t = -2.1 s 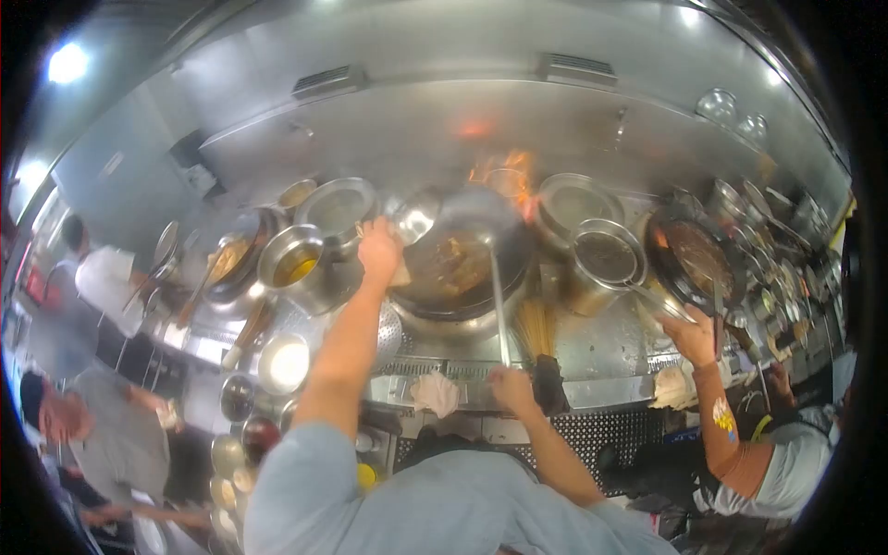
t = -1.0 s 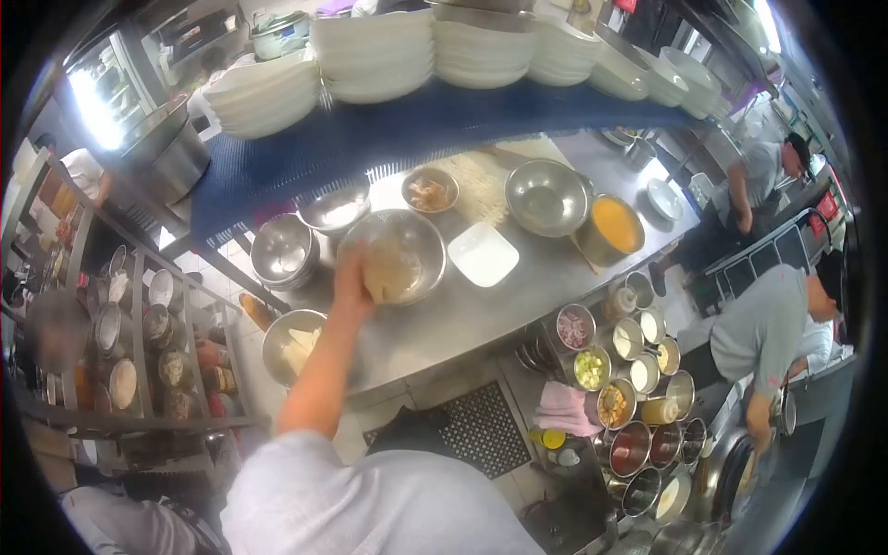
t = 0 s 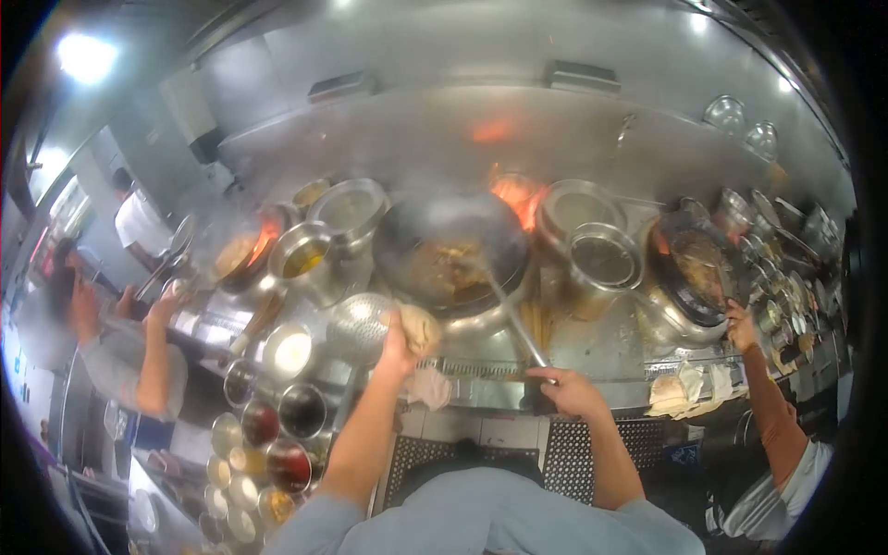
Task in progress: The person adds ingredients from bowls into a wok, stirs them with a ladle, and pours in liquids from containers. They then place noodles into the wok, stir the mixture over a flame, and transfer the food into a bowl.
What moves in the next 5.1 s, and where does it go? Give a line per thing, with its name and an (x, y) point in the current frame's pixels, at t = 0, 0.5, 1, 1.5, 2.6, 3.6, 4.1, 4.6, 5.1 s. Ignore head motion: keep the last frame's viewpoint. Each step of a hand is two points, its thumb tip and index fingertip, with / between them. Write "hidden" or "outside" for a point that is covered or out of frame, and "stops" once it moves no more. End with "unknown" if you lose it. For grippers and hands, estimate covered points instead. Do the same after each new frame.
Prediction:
beige cloth: (418, 330) (433, 318) (427, 351) (425, 339) (417, 334) (426, 318) (417, 336) (420, 356) (422, 330)
long steel ladle: (508, 311) (489, 309) (486, 287) (474, 280) (477, 281) (460, 278) (461, 314) (450, 293) (457, 271)
large black wok: (451, 255) (450, 251) (445, 279) (441, 261) (433, 274) (442, 254) (449, 260) (442, 272) (414, 274)
left hand: (399, 311)/(418, 314) (428, 312)/(436, 310) (423, 342)/(427, 337) (429, 334)/(429, 332) (415, 327)/(421, 324) (424, 306)/(426, 302) (414, 327)/(424, 327) (419, 345)/(429, 345) (422, 311)/(430, 314)
right hand: (546, 388)/(535, 373) (536, 369)/(523, 330) (510, 342)/(512, 305) (496, 342)/(497, 312) (503, 336)/(505, 303) (461, 303)/(465, 310) (479, 429)/(488, 424) (451, 292)/(451, 305) (454, 282)/(448, 289)

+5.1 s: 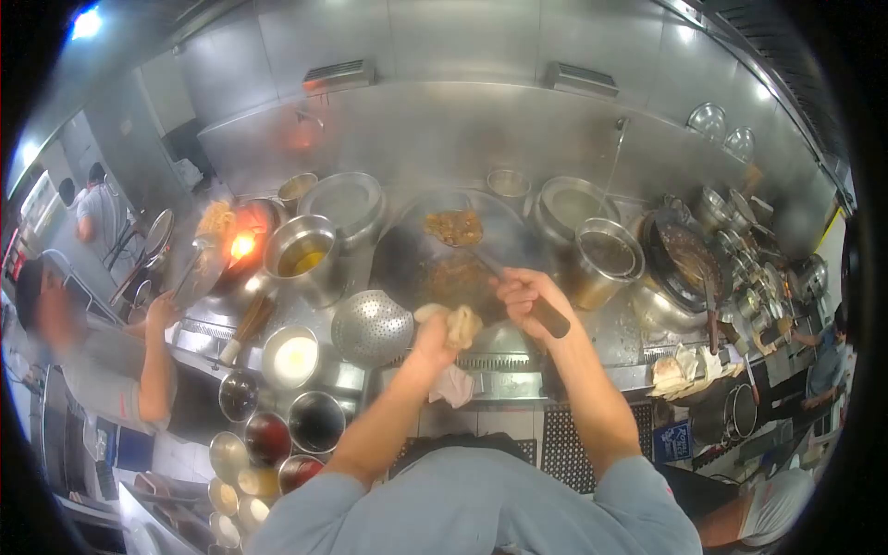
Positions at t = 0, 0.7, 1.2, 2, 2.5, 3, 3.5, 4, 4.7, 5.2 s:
beige cloth: (454, 325) (442, 332) (424, 319) (437, 311) (444, 324) (461, 320) outside outside outside outside
long steel ladle: (488, 264) (480, 283) (507, 266) (503, 291) (494, 246) (499, 264) (395, 406) outside outside outside
large black wok: (455, 266) (461, 260) (457, 225) (458, 253) (456, 248) (462, 247) stops
left hand: (452, 306)/(461, 309) (438, 319)/(445, 317) (431, 321)/(409, 304) (434, 308)/(440, 308) (444, 316)/(423, 304) (455, 306)/(472, 312) outside/(449, 550) outside outside outside
right hand: (509, 272)/(502, 280) (500, 295)/(490, 297) (528, 285)/(515, 283) (524, 309)/(514, 309) (537, 282)/(516, 275) (539, 288)/(525, 286) (498, 425)/(470, 426) outside outside outside

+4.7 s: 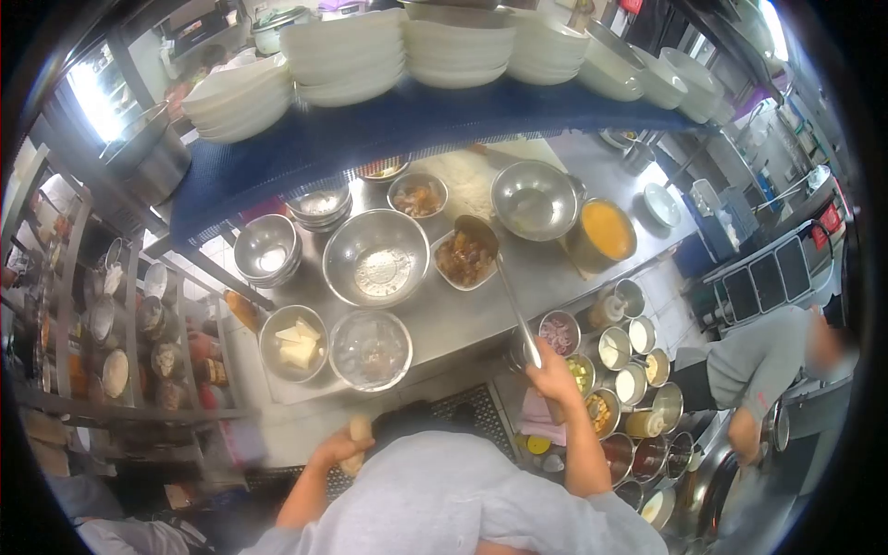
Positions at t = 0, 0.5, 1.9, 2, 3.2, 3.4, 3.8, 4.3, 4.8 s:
beige cloth: (357, 443) (466, 370) (541, 445) (547, 468) outside outside outside outside outside
long steel ladle: (511, 291) (529, 274) (567, 451) (564, 482) hidden hidden hidden hidden outside
left hand: (373, 444)/(362, 425) (471, 358)/(482, 344) (520, 438)/(558, 437) (536, 468)/(572, 474) outside outside outside outside outside
right hand: (532, 366)/(533, 337) (563, 374)/(569, 335) (479, 527)/(487, 530) (475, 550)/(482, 553) unknown

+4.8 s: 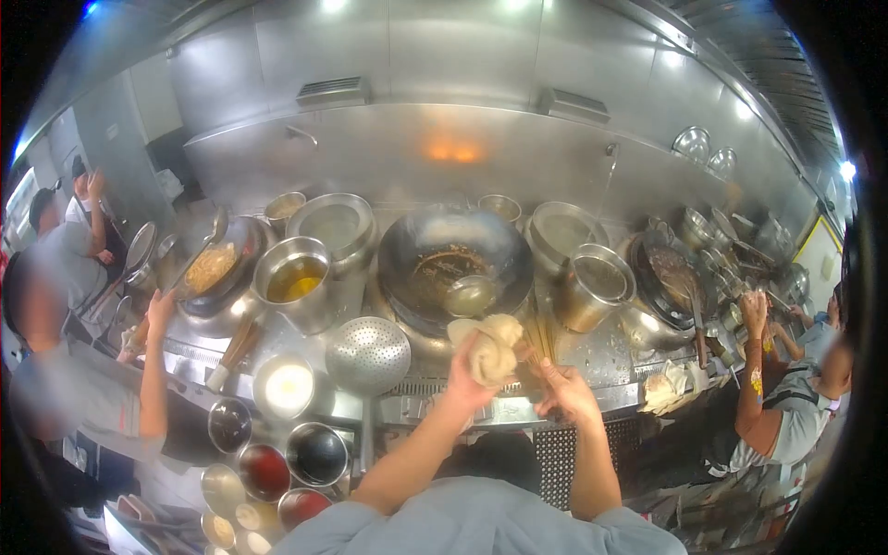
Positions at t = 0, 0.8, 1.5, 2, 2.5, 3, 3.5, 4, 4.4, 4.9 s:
beige cloth: (490, 348) (440, 334) (424, 335) (444, 420) (407, 408) (405, 421) (408, 412) (417, 407) (416, 430) (417, 448)
long steel ladle: (508, 333) (480, 326) (454, 318) (410, 353) (360, 380) (366, 377) (377, 335) (404, 321) (392, 337) (385, 349)
bamboo wok brush: (544, 347) (461, 290) (489, 265) (466, 283) (492, 248) (436, 280) (440, 274) (449, 272) (499, 249) (482, 256)
left hand: (474, 333)/(508, 329) (423, 326)/(442, 322) (436, 340)/(441, 343) (442, 426)/(420, 399) (418, 413)/(383, 399) (417, 422)/(391, 413) (413, 408)/(403, 393) (410, 403)/(412, 395) (404, 424)/(411, 429) (407, 445)/(415, 444)
right hand: (546, 365)/(540, 366) (501, 305)/(488, 279) (522, 272)/(518, 257) (498, 286)/(485, 275) (513, 265)/(513, 251) (459, 296)/(459, 281) (455, 289)/(457, 272) (461, 279)/(465, 267) (522, 254)/(521, 244) (515, 263)/(515, 255)

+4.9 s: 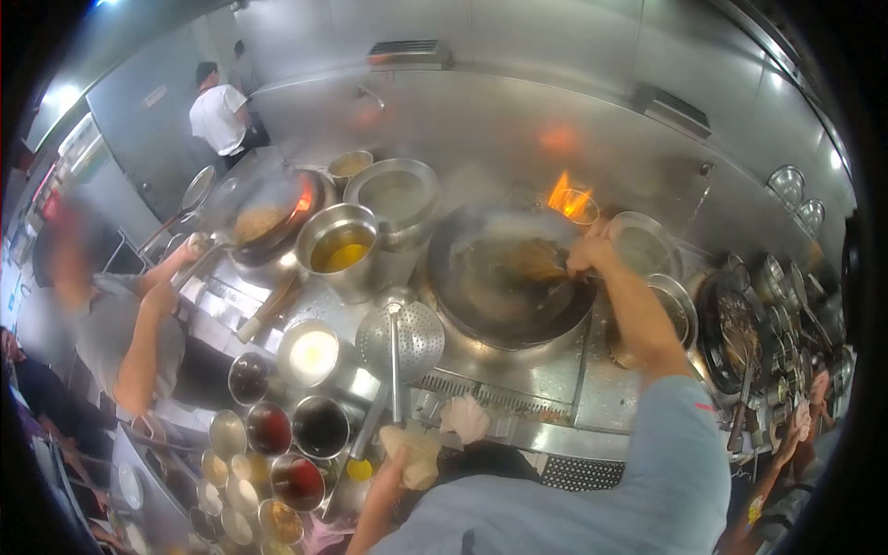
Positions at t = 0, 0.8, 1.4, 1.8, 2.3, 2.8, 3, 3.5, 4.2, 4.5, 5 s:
beige cloth: (413, 452) (484, 342) (471, 329) (430, 314) (457, 276) (516, 254) (511, 311) (456, 337) (473, 331) (479, 321) (391, 551)
large black wok: (511, 275) (510, 274) (507, 272) (494, 279) (516, 269) (546, 253) (552, 264) (498, 276) (508, 270) stops
bamboo wok brush: (542, 261) (496, 287) (494, 282) (615, 322) (592, 445) (561, 363) (574, 289) (610, 160) (572, 228) (478, 301) (526, 366)
left hand: (403, 449)/(414, 446) (481, 327)/(490, 332) (475, 325)/(465, 311) (433, 313)/(422, 301) (460, 279)/(439, 256) (514, 286)/(507, 243) (508, 343)/(509, 297) (461, 339)/(434, 328) (480, 332)/(454, 326) (492, 323)/(460, 319) (373, 540)/(389, 532)
right hand: (573, 283)/(576, 271) (520, 310)/(521, 297) (507, 307)/(509, 294) (622, 357)/(631, 339) (568, 479)/(591, 457) (553, 420)/(576, 375) (545, 342)/(559, 316) (627, 221)/(634, 184) (606, 255)/(602, 234) (514, 323)/(498, 302) (489, 415)/(493, 387)

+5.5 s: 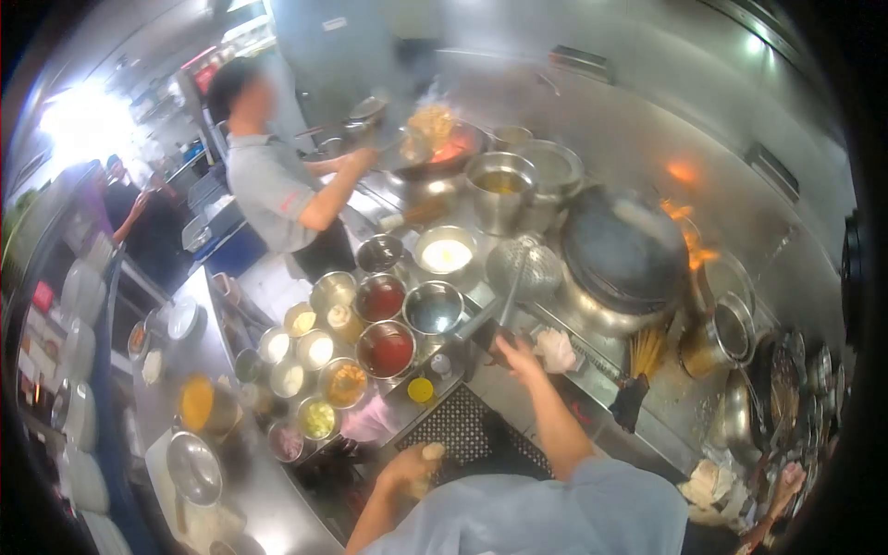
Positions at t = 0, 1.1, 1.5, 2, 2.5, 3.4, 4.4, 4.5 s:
beige cloth: (427, 462) (416, 473) (421, 470) (403, 483) (376, 510) (304, 536) (397, 436) (418, 426)
long steel ladle: (512, 294) (539, 177) (603, 202) (627, 270) hidden hidden (640, 280) (640, 280)
steel bowl of raw meat: (243, 516) (243, 516) (243, 516) (243, 516) (243, 516) (243, 516) (409, 379) (437, 365)
handful of red onion pieces: hidden hidden hidden hidden hidden (277, 447) (536, 212) (609, 194)
left hand: (437, 467)/(434, 460) (428, 467)/(422, 466) (430, 457)/(425, 461) (412, 486)/(404, 485) (368, 496)/(367, 494) (273, 539)/(279, 538) (389, 408)/(384, 392) (411, 393)/(406, 376)
right hand: (503, 337)/(514, 340) (557, 192)/(561, 197) (638, 237)/(615, 230) (620, 305)/(634, 286) (288, 449)/(278, 440) (272, 441)/(268, 444) (536, 213)/(537, 204) (601, 202)/(602, 196)

